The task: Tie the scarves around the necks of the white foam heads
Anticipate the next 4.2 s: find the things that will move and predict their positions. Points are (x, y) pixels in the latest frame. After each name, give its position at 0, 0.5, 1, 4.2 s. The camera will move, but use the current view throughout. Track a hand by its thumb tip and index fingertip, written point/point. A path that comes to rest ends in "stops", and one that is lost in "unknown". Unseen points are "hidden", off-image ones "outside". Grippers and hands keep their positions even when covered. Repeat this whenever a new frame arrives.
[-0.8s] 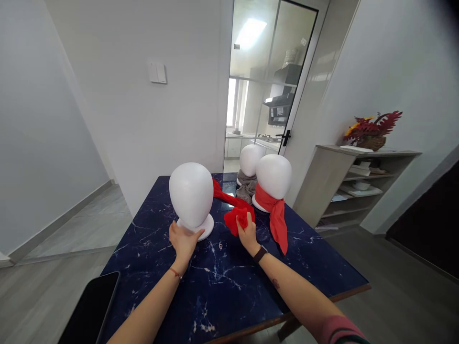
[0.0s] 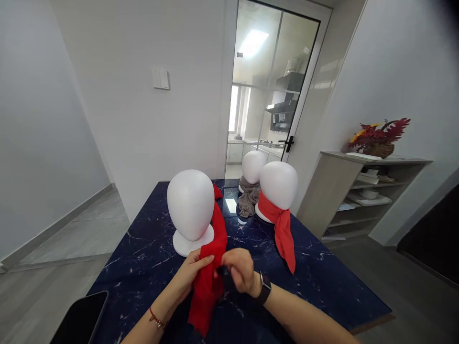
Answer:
bright red scarf: (214, 254) (223, 254) (247, 259) (213, 244)
left hand: (217, 257)/(221, 258) (206, 282)/(220, 268) (217, 291)/(231, 283) (186, 245)/(191, 242)
right hand: (232, 269)/(220, 265) (238, 233)/(237, 229) (274, 214)/(273, 215) (205, 242)/(198, 249)

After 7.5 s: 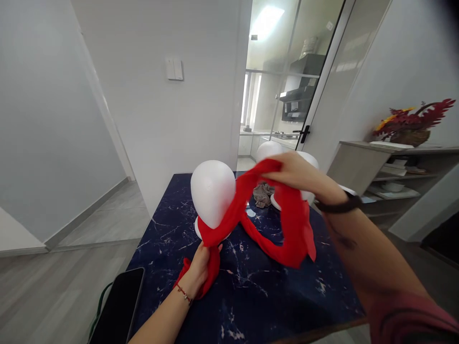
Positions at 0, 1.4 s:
bright red scarf: (245, 191) (223, 231)
right hand: (264, 174)/(266, 176) (225, 176)/(230, 181)

